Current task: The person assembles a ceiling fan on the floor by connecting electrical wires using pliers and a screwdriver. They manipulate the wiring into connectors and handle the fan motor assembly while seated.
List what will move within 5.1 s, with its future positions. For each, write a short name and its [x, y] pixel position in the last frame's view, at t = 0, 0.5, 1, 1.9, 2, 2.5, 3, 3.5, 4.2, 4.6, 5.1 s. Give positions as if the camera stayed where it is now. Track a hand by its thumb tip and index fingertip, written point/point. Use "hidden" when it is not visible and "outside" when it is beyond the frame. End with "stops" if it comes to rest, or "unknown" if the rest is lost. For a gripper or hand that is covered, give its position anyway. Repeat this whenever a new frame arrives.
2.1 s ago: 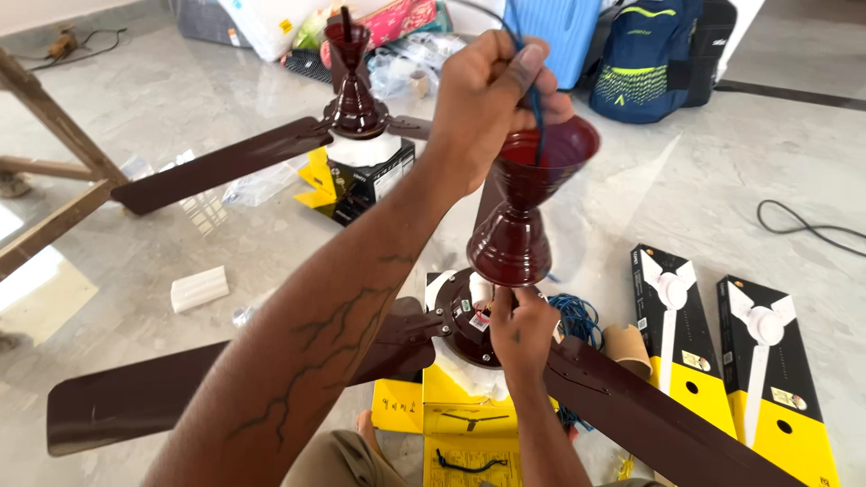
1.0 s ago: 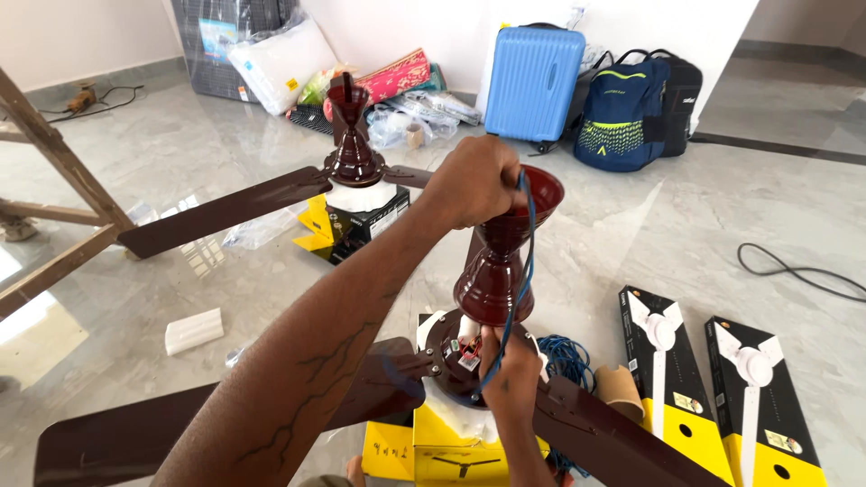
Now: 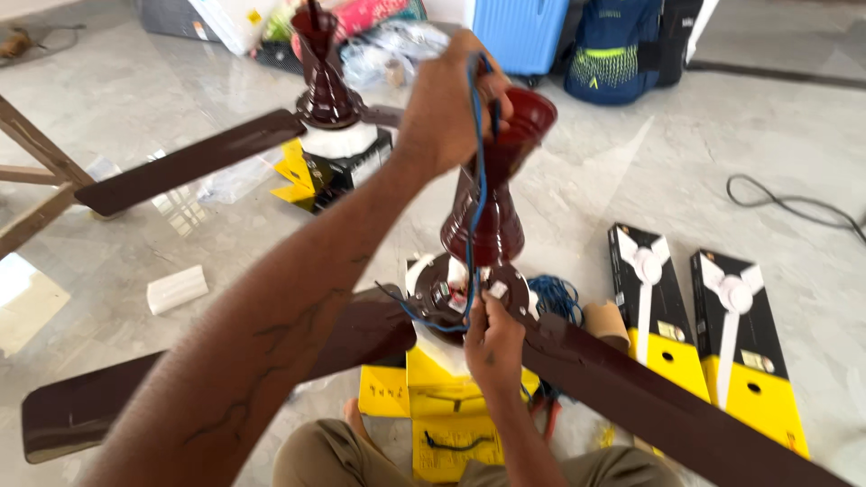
blue and black wire pair: [480, 189] [376, 197] [485, 230] [322, 142] [327, 145] [416, 180] [402, 180] [409, 183] [406, 184] stops
red-handled pliers: [548, 413] [548, 413] [519, 433] [480, 432] [490, 386] [489, 345] [490, 346] [482, 346] [486, 355] stops
left hand: [502, 79]/[490, 78] [451, 90]/[444, 98] [447, 359]/[442, 359] [478, 305]/[490, 285] [482, 302]/[489, 291] [487, 300]/[489, 294] [479, 303]/[492, 296] [473, 308]/[488, 302] stops
right hand: [474, 291]/[473, 300] [469, 366]/[483, 341] [516, 412]/[533, 417] [473, 470]/[461, 437] [471, 449]/[460, 415] [468, 391]/[461, 359] [468, 382]/[454, 364] [457, 366]/[453, 377] [478, 376]/[461, 362] [480, 373]/[460, 367] [490, 367]/[461, 383]

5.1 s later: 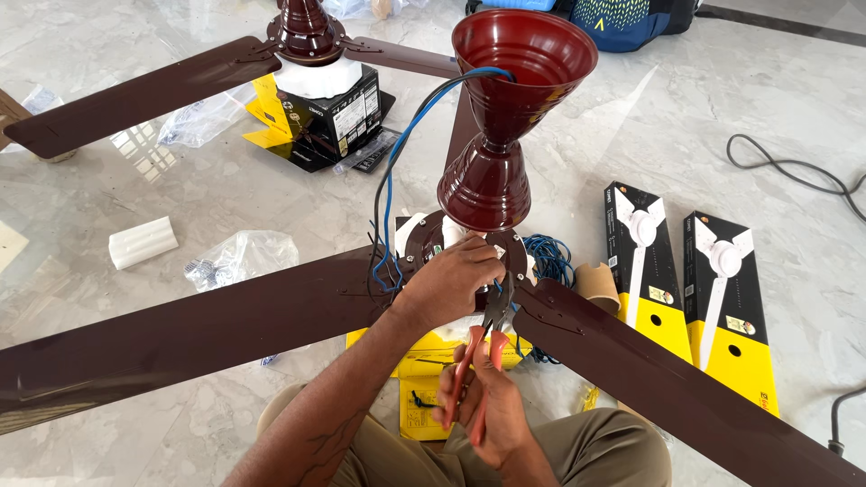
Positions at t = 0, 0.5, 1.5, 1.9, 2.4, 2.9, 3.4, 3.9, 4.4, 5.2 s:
blue and black wire pair: [399, 143] [398, 146] [325, 63] [381, 29] [325, 98] [435, 174] [387, 134] [412, 151] [418, 145] [435, 158]
red-handled pliers: [487, 335] [470, 384] [485, 416] [481, 415] [479, 411] [475, 413] [483, 413] [480, 416] [479, 424] [513, 333]
left hand: [478, 289]/[491, 281] [481, 274]/[495, 268] [468, 225]/[469, 214] [437, 228]/[423, 230] [461, 239]/[455, 234] [468, 257]/[488, 245] [470, 265]/[485, 252] [494, 256]/[489, 240] [467, 268]/[494, 251] [510, 262]/[511, 250]
right hand: [489, 345]/[457, 359] [463, 412]/[439, 404] [486, 434]/[470, 430] [483, 432]/[468, 429] [480, 428]/[468, 426] [478, 431]/[464, 426] [486, 429]/[470, 426] [480, 436]/[466, 430] [485, 443]/[469, 437] [495, 341]/[489, 328]

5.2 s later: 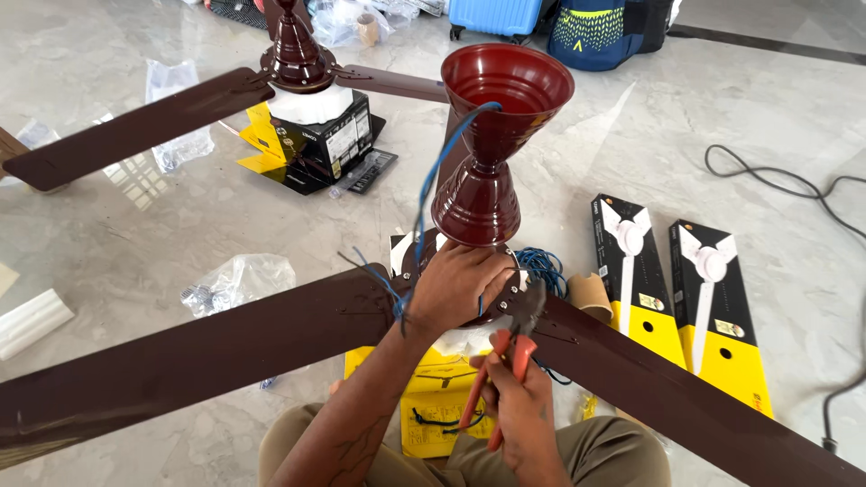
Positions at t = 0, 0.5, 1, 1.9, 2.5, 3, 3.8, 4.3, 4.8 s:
blue and black wire pair: [430, 179] [376, 153] [378, 161] [377, 154] [377, 144] [375, 142] [387, 151] [396, 154] [378, 161]
red-handled pliers: [511, 345] [507, 324] [512, 333] [508, 332] [512, 330] [516, 330] [523, 336] [528, 323] [523, 331]
left hand: [506, 276]/[507, 264] [496, 282]/[493, 277] [501, 290]/[496, 285] [502, 289]/[495, 287] [505, 284]/[503, 279] [508, 284]/[506, 281] [515, 323]/[490, 293] [508, 294]/[488, 285] [512, 300]/[488, 287]
right hand: [494, 354]/[488, 342] [495, 334]/[486, 344] [502, 341]/[494, 341] [501, 340]/[487, 341] [507, 336]/[487, 340] [502, 341]/[500, 354] [505, 356]/[504, 363] [514, 346]/[512, 353] [505, 346]/[499, 352]

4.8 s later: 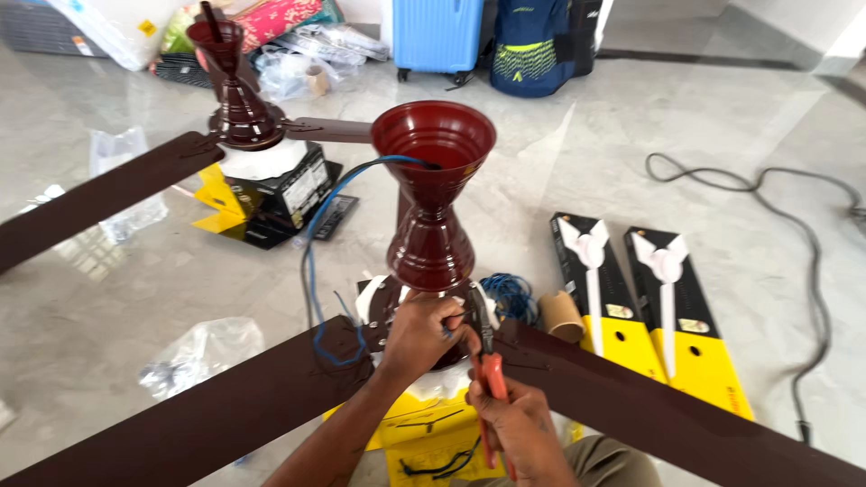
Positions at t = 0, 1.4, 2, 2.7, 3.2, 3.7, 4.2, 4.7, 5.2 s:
blue and black wire pair: [322, 212] [317, 204] [319, 207] [320, 209] [314, 210] [301, 207] [354, 218] [357, 212] [329, 212]
red-handled pliers: [489, 364] [485, 367] [471, 375] [475, 372] [488, 365] [513, 371] [510, 372] [490, 375] [489, 378]
left hand: [473, 334]/[447, 325] [455, 324]/[448, 326] [455, 327]/[444, 330] [453, 348]/[431, 329] [459, 327]/[451, 326] [470, 320]/[457, 322] [478, 327]/[477, 317] [485, 312]/[478, 306] [479, 339]/[457, 330]
right hand: [472, 382]/[468, 389] [477, 379]/[477, 373] [466, 380]/[468, 395] [475, 375]/[469, 384] [486, 376]/[482, 395] [511, 372]/[493, 366] [494, 409]/[489, 376] [475, 407]/[467, 394] [485, 406]/[491, 390]

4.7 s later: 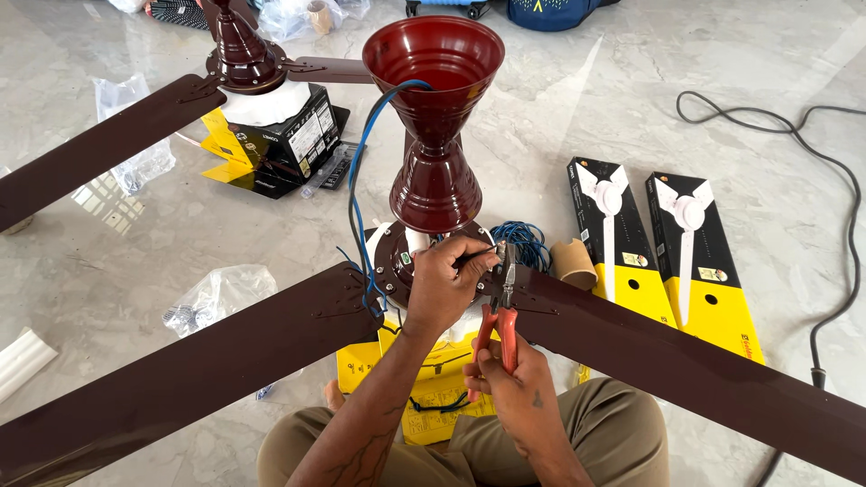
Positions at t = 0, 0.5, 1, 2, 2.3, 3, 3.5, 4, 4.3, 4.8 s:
blue and black wire pair: [360, 152] [329, 152] [287, 124] [294, 111] [287, 119] [311, 142] [269, 120] [276, 112] stops
red-handled pliers: [499, 317] [500, 318] [492, 301] [458, 419] [449, 399] stops
yellow screwdriver: [583, 373] [583, 373] [583, 373] [583, 373] [583, 373] [587, 394] [557, 356] [512, 299] [496, 274] [487, 267]
left hand: [495, 257]/[489, 252] [489, 285]/[466, 276] [471, 266]/[449, 271] [450, 261]/[417, 276] [449, 265]/[422, 275] [468, 280]/[449, 284] [442, 258]/[404, 217] [433, 243]/[434, 218] [455, 259]/[433, 226] [452, 242]/[435, 219]
right hand: [484, 351]/[477, 340] [494, 351]/[501, 336] [486, 329]/[485, 339] [491, 444]/[477, 392] [477, 428]/[461, 389] [550, 291]/[552, 283] [541, 339]/[548, 332] [489, 313]/[486, 307] [476, 272]/[479, 263] [471, 267]/[477, 258]

